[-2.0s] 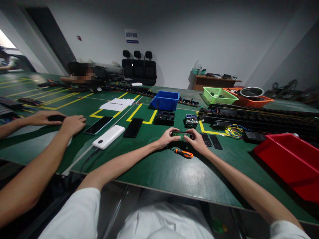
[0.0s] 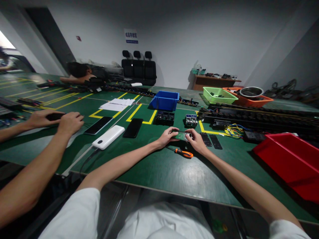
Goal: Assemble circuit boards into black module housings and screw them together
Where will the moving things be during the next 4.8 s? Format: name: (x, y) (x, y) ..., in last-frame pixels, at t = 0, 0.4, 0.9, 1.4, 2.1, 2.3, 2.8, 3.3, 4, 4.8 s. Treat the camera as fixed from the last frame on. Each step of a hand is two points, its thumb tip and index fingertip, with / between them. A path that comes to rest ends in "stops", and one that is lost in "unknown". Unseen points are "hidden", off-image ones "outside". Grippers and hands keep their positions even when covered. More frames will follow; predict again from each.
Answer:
right hand: (187, 135)/(185, 133) (187, 135)/(186, 132) (187, 135)/(186, 132) (194, 130)/(189, 130) (191, 135)/(192, 134) (190, 137)/(191, 134) (190, 138)/(190, 132) (192, 137)/(189, 130) (192, 134)/(190, 131) (192, 134)/(189, 131)

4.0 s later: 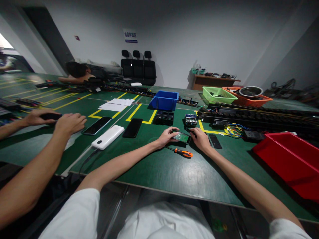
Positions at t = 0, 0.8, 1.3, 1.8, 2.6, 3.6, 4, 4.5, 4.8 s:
right hand: (192, 133)/(189, 131) (192, 134)/(189, 131) (191, 134)/(187, 131) (191, 134)/(187, 131) (193, 134)/(189, 129) (189, 139)/(183, 133) (188, 139)/(183, 134) (187, 141)/(186, 137) (186, 142)/(184, 139)

